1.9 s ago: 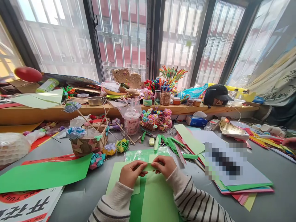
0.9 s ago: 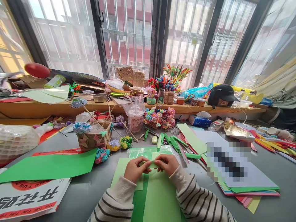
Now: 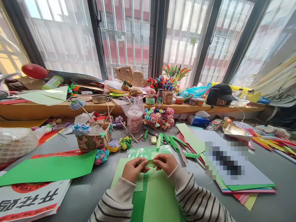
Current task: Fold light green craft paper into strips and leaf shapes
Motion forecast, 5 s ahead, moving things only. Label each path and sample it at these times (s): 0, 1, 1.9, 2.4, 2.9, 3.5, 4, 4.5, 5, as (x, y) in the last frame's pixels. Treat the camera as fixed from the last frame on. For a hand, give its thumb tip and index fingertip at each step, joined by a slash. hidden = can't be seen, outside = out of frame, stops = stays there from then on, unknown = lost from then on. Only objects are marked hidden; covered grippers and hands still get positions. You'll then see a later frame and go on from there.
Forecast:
folded light green paper strip: (150, 163) (149, 161) (149, 162) (150, 161) (151, 156) (148, 158) (150, 158) (150, 157) (150, 155)
left hand: (149, 161)/(147, 161) (149, 159)/(148, 161) (148, 161)/(147, 160) (148, 161)/(147, 156) (147, 161)/(148, 160) (147, 160)/(145, 153) (147, 159)/(145, 156) (145, 156)/(140, 149) (144, 157)/(140, 150)
right hand: (153, 160)/(152, 162) (151, 160)/(148, 160) (152, 162)/(151, 164) (154, 159)/(153, 161) (155, 160)/(154, 153) (156, 160)/(154, 160) (155, 160)/(155, 153) (156, 160)/(157, 155) (159, 156)/(159, 155)

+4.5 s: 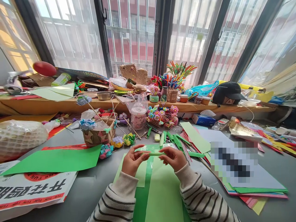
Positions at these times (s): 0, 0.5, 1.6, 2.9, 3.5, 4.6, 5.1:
folded light green paper strip: (154, 154) (153, 152) (154, 161) (154, 159) (155, 159) (154, 152) (155, 154)
left hand: (148, 153)/(144, 146) (148, 154)/(144, 147) (154, 161)/(152, 161) (152, 158)/(150, 159) (152, 157)/(151, 159) (149, 153)/(148, 153) (149, 154)/(147, 152)
right hand: (160, 157)/(160, 153) (163, 153)/(163, 153) (156, 160)/(156, 162) (158, 157)/(159, 158) (158, 159)/(159, 160) (161, 154)/(160, 152) (162, 153)/(163, 158)

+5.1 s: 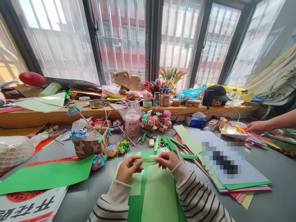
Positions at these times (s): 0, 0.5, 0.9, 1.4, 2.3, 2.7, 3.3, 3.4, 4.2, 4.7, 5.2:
folded light green paper strip: (149, 160) (148, 161) (142, 165) (141, 163) (141, 164) (142, 164) (141, 163) (141, 163) (165, 143) (167, 141) (167, 141)
left hand: (143, 161)/(142, 159) (144, 161)/(141, 156) (143, 160)/(138, 153) (144, 162)/(133, 149) (145, 162)/(133, 150) (144, 161)/(133, 150) (144, 161)/(133, 149) (144, 161)/(133, 149) (143, 161)/(134, 150) (144, 163)/(139, 154) (155, 150)/(156, 142)
right hand: (155, 159)/(158, 164) (154, 158)/(156, 163) (146, 169)/(150, 171) (146, 169)/(150, 171) (146, 169)/(148, 174) (147, 167)/(149, 171) (145, 167)/(149, 173) (146, 168)/(150, 174) (167, 147)/(167, 149) (164, 155)/(162, 153) (159, 162)/(158, 161)

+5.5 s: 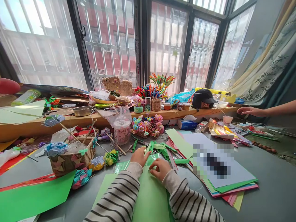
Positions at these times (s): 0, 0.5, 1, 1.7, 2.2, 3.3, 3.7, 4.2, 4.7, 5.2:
light green paper square: (107, 187) (107, 187) (107, 187) (117, 191) (134, 173) (134, 168) (145, 180) stops
left hand: (150, 151)/(146, 149) (149, 144)/(145, 146) (125, 194)/(126, 176) (117, 194)/(109, 179) (132, 173)/(134, 167) (136, 165)/(137, 167) (147, 175)/(148, 182) (148, 176)/(149, 184) (147, 175)/(148, 183) (147, 177)/(148, 180)
right hand: (151, 172)/(149, 170) (152, 172)/(150, 169) (151, 183)/(152, 164) (152, 183)/(152, 164) unknown

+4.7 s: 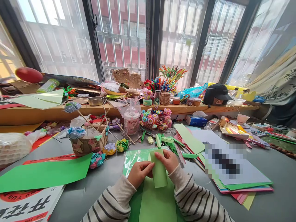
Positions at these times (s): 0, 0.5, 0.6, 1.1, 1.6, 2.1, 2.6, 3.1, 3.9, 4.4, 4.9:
light green paper square: (159, 168) (159, 168) (159, 168) (159, 169) (158, 167) (157, 171) (157, 177) (158, 178) (155, 179) (150, 172) (149, 162)
left hand: (155, 164)/(156, 171) (156, 165)/(156, 168) (156, 165)/(156, 168) (156, 166)/(155, 169) (155, 164)/(153, 168) (153, 162)/(150, 165) (152, 162)/(150, 164) (151, 164)/(149, 167) (151, 161)/(151, 166) (145, 156)/(145, 159) (140, 153)/(140, 153)
right hand: (156, 153)/(156, 157) (156, 153)/(156, 157) (156, 153)/(156, 158) (155, 154)/(155, 158) (157, 153)/(156, 156) (156, 154)/(157, 157) (154, 158)/(155, 162) (154, 158)/(155, 161) (150, 166)/(152, 169) (152, 165)/(155, 168) (156, 158)/(159, 161)

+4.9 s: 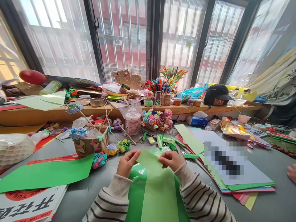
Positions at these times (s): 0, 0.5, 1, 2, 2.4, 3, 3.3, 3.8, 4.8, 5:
light green paper square: (150, 162) (149, 155) (147, 152) (152, 161) (156, 166) (155, 180) (152, 173) (147, 163) (152, 173) (153, 173)
left hand: (142, 153)/(141, 153) (147, 157)/(144, 159) (145, 157)/(145, 159) (149, 158)/(148, 155) (152, 162)/(151, 163) (152, 164)/(149, 167) (149, 159)/(145, 164) (140, 153)/(139, 155) (151, 163)/(150, 167) (150, 163)/(149, 166)
right hand: (158, 158)/(160, 162) (158, 157)/(158, 159) (161, 149)/(161, 156) (158, 155)/(159, 156) (157, 155)/(159, 158) (151, 169)/(151, 170) (153, 165)/(152, 167) (158, 158)/(159, 161) (155, 163)/(154, 164) (156, 163)/(155, 164)

